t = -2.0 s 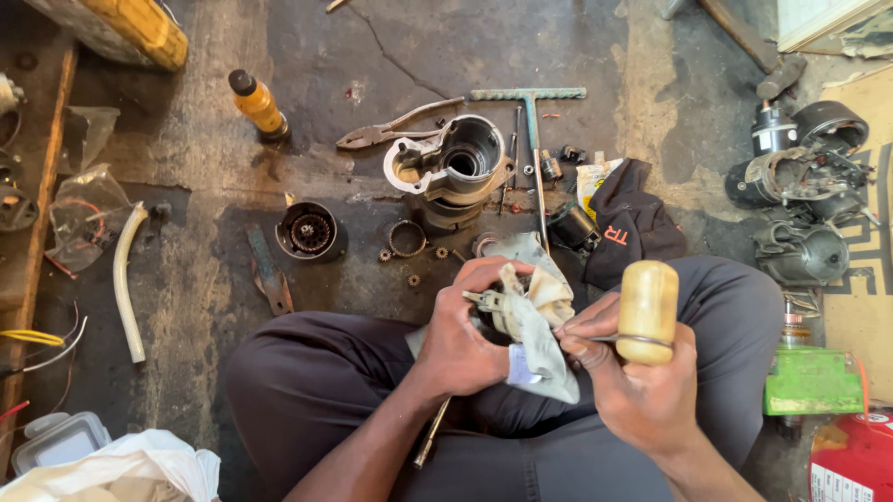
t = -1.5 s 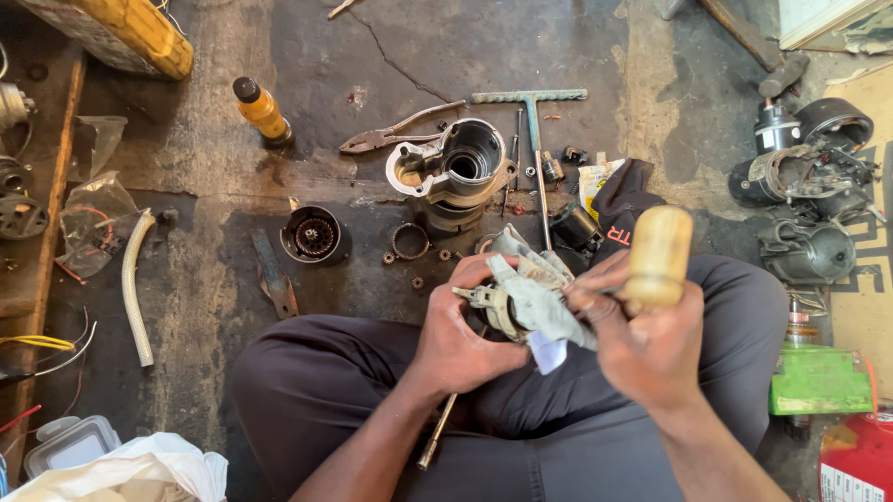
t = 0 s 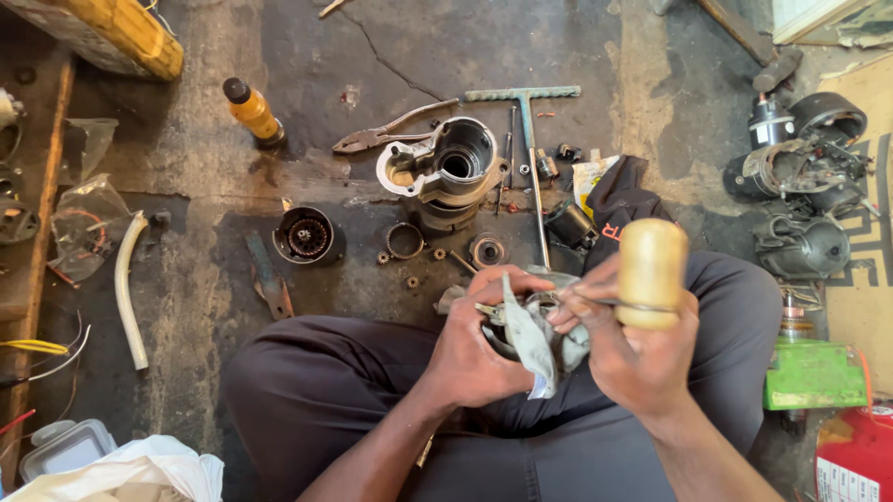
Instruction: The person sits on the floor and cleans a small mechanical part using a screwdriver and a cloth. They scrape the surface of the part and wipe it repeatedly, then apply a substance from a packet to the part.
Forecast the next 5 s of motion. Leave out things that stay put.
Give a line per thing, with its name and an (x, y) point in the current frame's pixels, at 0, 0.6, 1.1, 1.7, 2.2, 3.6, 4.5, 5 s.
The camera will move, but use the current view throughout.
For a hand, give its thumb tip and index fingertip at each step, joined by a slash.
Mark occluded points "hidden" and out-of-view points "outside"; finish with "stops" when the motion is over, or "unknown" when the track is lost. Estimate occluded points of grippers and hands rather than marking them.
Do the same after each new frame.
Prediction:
round cream plastic and metal gear assembly: (502, 323) (514, 295) (510, 311) (506, 303) (496, 313) (503, 294) (519, 302) (515, 304)
stained pale cleaning cloth: (534, 332) (509, 321) (552, 307) (557, 271) (527, 303) (566, 297) (610, 282) (550, 265)
wooden-handled screwdriver: (649, 276) (596, 418) (662, 415) (619, 438) (606, 411) (571, 369) (705, 259) (561, 290)
left hand: (538, 379)/(543, 293) (528, 349)/(507, 262) (528, 350)/(504, 265) (513, 345)/(501, 262) (521, 352)/(519, 279) (534, 333)/(506, 256) (533, 349)/(514, 258) (533, 347)/(514, 260)
right hand: (574, 297)/(581, 289) (585, 390)/(588, 346) (576, 353)/(577, 335) (573, 323)/(572, 313) (582, 368)/(553, 322) (556, 351)/(550, 335) (649, 301)/(662, 264) (576, 320)/(575, 309)

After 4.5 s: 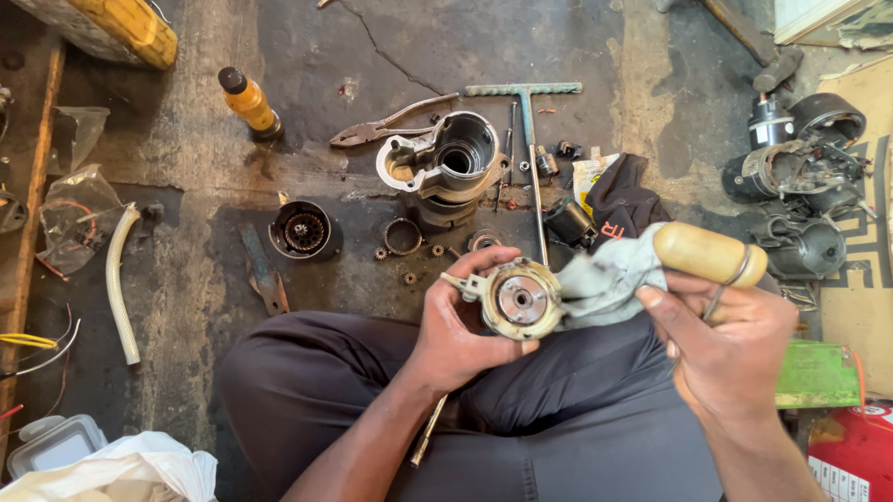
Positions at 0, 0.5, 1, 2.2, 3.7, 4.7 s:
round cream plastic and metal gear assembly: (519, 298) (514, 300) (514, 292) (521, 317) (531, 324) (523, 335)
stained pale cleaning cloth: (611, 279) (551, 261) (545, 262) (579, 275) (541, 282) (542, 288)
wooden-handled screwdriver: (709, 257) (562, 286) (575, 282) (696, 238) (514, 319) (685, 205)
left hand: (533, 346)/(515, 254) (533, 344)/(515, 256) (530, 337)/(500, 247) (529, 367)/(522, 254) (527, 379)/(533, 255) (523, 382)/(538, 264)
right hand: (651, 299)/(664, 262) (576, 317)/(575, 305) (552, 343)/(567, 340) (625, 301)/(604, 284) (571, 343)/(557, 322) (685, 275)/(653, 275)

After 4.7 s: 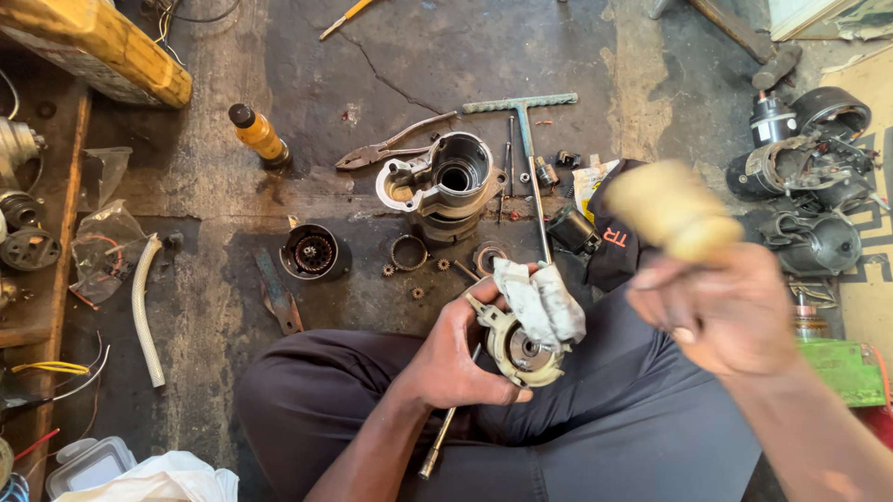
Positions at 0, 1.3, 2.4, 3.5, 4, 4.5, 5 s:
round cream plastic and metal gear assembly: (523, 347) (412, 305) (489, 332) (482, 318) (497, 320) (495, 313) (498, 313)
stained pale cleaning cloth: (540, 300) (477, 281) (511, 298) (507, 325) (577, 341) (518, 344) (560, 322)
left hand: (524, 393)/(536, 276) (420, 357)/(407, 228) (486, 380)/(486, 248) (504, 367)/(478, 243) (507, 367)/(471, 235) (510, 357)/(461, 233) (508, 357)/(459, 231)
right hand: (678, 282)/(646, 282) (521, 337)/(542, 310) (541, 332)/(491, 308) (522, 371)/(485, 334) (600, 349)/(551, 324) (538, 385)/(509, 344) (580, 344)/(546, 305)

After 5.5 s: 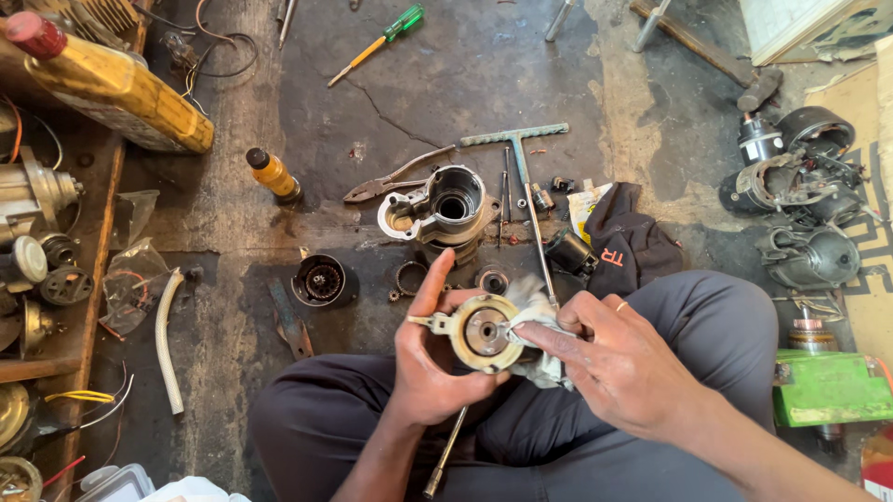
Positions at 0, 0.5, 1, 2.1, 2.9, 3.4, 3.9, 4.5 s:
round cream plastic and metal gear assembly: (486, 332) (486, 340) (504, 358) (500, 336) (489, 342) (496, 338) (484, 335) (487, 337)
stained pale cleaning cloth: (539, 335) (546, 319) (537, 331) (529, 316) (506, 300) (544, 354) (512, 332) (520, 340)
left hand: (495, 374)/(449, 253) (497, 385)/(458, 255) (513, 407)/(485, 269) (514, 372)/(450, 265) (516, 367)/(446, 275) (516, 371)/(447, 277) (511, 369)/(450, 267) (508, 378)/(457, 267)
right hand: (570, 358)/(523, 330) (572, 360)/(540, 343) (562, 361)/(553, 356) (542, 328)/(546, 313) (515, 338)/(503, 309) (572, 331)/(552, 316) (523, 359)/(502, 330) (533, 367)/(504, 342)

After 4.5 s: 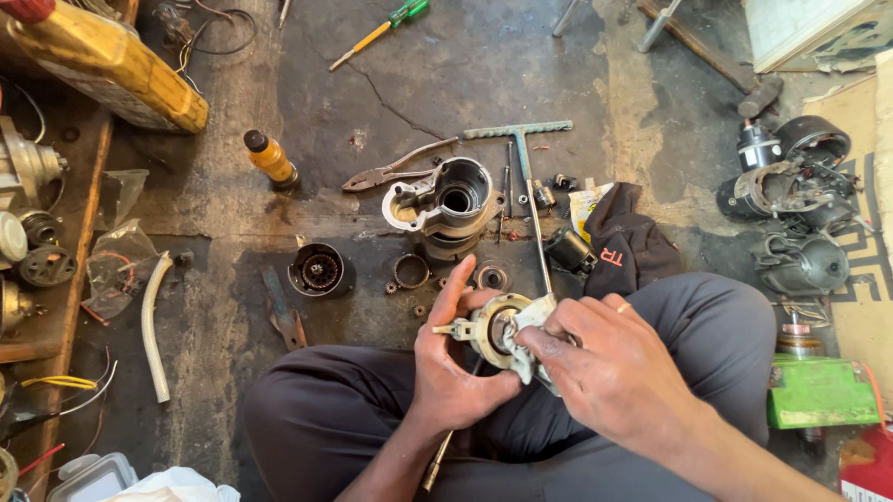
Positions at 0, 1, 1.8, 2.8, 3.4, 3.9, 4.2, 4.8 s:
stained pale cleaning cloth: (533, 335) (560, 335) (501, 279) stops
wooden-handled screwdriver: hidden hidden hidden (651, 300) (647, 286) (637, 285) (632, 280) (583, 282)
right hand: (546, 362)/(519, 335) (588, 326)/(573, 308) (666, 480)/(651, 472) (617, 301)/(656, 276) (615, 295)/(644, 257) (609, 291)/(631, 261) (605, 290)/(625, 255) (577, 283)/(573, 276)

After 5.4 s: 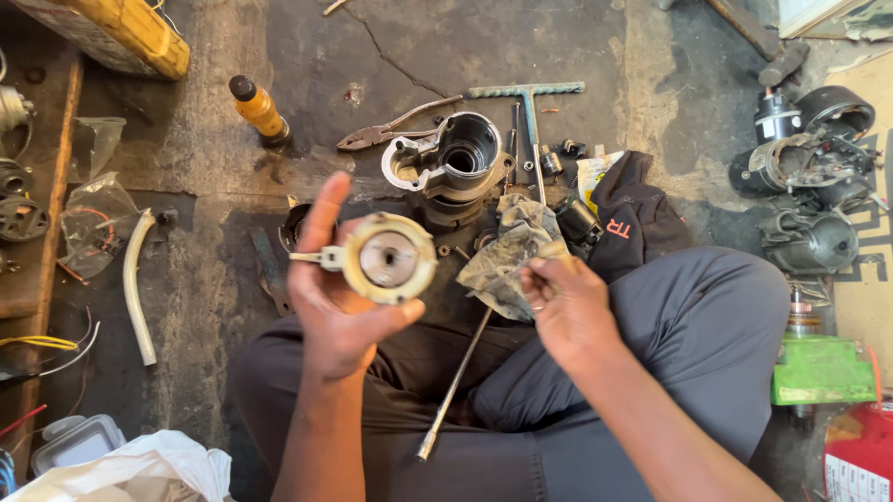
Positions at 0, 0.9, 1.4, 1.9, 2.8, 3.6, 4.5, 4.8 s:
round cream plastic and metal gear assembly: (386, 258) (383, 244) (445, 268) (472, 289) (496, 282) (496, 286) (501, 292) (507, 294)
stained pale cleaning cloth: (511, 257) (511, 257) (511, 257) (540, 255) (578, 260) (551, 251) (543, 260) (549, 255)
wooden-handled screwdriver: (553, 259) (526, 236) (627, 476) stops
left hand: (413, 303)/(343, 180) (410, 284)/(337, 171) (462, 314)/(412, 190) (483, 333)/(445, 203) (514, 322)/(472, 213) (513, 323)/(475, 216) (514, 335)/(479, 217) (519, 337)/(485, 220)
right hand: (540, 264)/(545, 256) (498, 243)/(524, 223) outside/(607, 440) (533, 307)/(542, 301) (592, 254)/(586, 245) (524, 299)/(520, 281) (545, 317)/(516, 295) (540, 296)/(537, 280)

